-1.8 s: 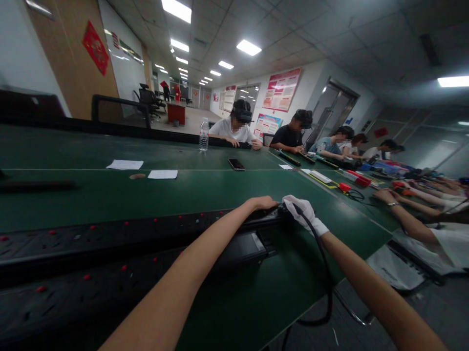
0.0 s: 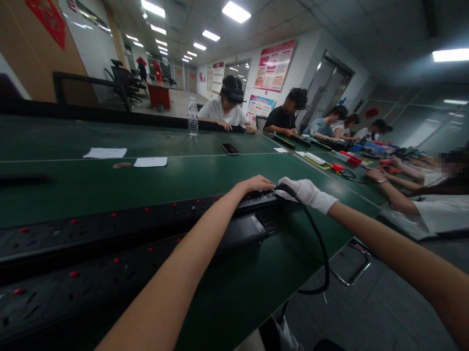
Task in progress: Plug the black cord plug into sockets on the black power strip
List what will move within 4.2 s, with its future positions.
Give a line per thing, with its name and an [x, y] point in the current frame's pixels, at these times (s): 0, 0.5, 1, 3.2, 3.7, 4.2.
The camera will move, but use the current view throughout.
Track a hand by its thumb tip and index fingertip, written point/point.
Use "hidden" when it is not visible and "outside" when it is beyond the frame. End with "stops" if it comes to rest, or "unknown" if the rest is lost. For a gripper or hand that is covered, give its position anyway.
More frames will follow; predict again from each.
black plug with cord: [279, 192] [282, 192] [276, 192] [269, 189] [268, 189] [265, 193]
right hand: [280, 194]/[280, 187] [294, 180]/[295, 186] [278, 181]/[284, 186] [268, 183]/[272, 180] [266, 185]/[271, 181] [266, 183]/[269, 184]

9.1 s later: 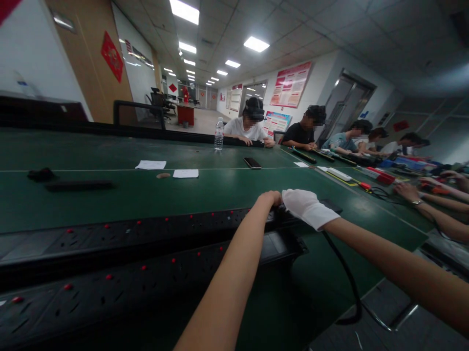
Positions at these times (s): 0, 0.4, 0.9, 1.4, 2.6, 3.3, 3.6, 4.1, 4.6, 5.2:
right hand: [285, 199]/[288, 197] [284, 199]/[285, 200] [276, 208]/[278, 201] [291, 214]/[290, 205] [284, 210]/[286, 207] stops

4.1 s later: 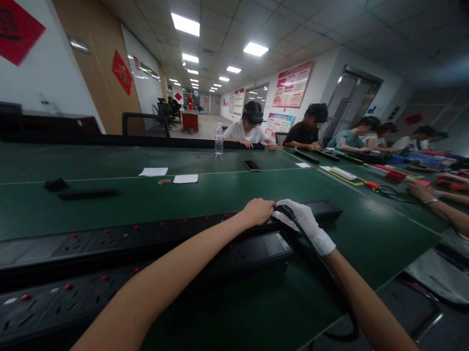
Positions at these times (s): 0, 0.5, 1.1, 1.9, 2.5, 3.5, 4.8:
black plug with cord: [278, 210] [278, 211] [279, 210] [279, 210] [279, 210] [269, 209] [263, 212]
left hand: [275, 209]/[273, 206] [275, 207]/[273, 206] [271, 205]/[274, 203] [273, 204]/[276, 204] [274, 205]/[277, 201] [260, 213]/[257, 210] [258, 223]/[263, 209]
right hand: [279, 213]/[278, 207] [279, 212]/[278, 207] [280, 212]/[278, 208] [279, 211]/[278, 208] [280, 211]/[278, 207] [272, 201]/[270, 207] [263, 212]/[259, 201]

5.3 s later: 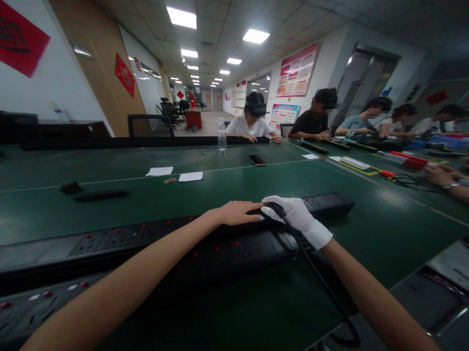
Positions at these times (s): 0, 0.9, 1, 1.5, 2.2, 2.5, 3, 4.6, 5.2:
left hand: [262, 218]/[266, 204] [262, 219]/[267, 203] [262, 219]/[268, 203] [262, 217]/[267, 203] [262, 218]/[267, 203] [262, 218]/[267, 204] [263, 223]/[268, 203] [263, 228]/[266, 197] [253, 233]/[244, 210]

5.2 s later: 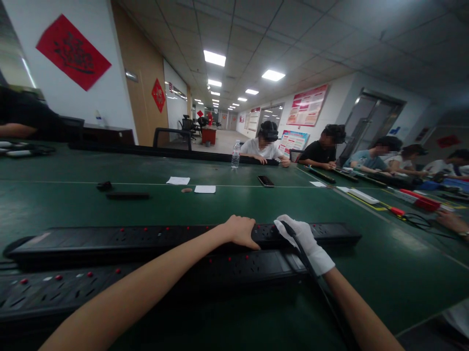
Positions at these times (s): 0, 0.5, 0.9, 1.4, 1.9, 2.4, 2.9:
black plug with cord: [282, 228] [278, 216] [279, 220] [275, 217] stops
left hand: [262, 250]/[254, 228] [265, 234]/[257, 213] stops
right hand: [279, 224]/[278, 223] [276, 212]/[276, 210] [283, 228]/[285, 210] [275, 218]/[277, 212] [276, 214]/[278, 214] stops

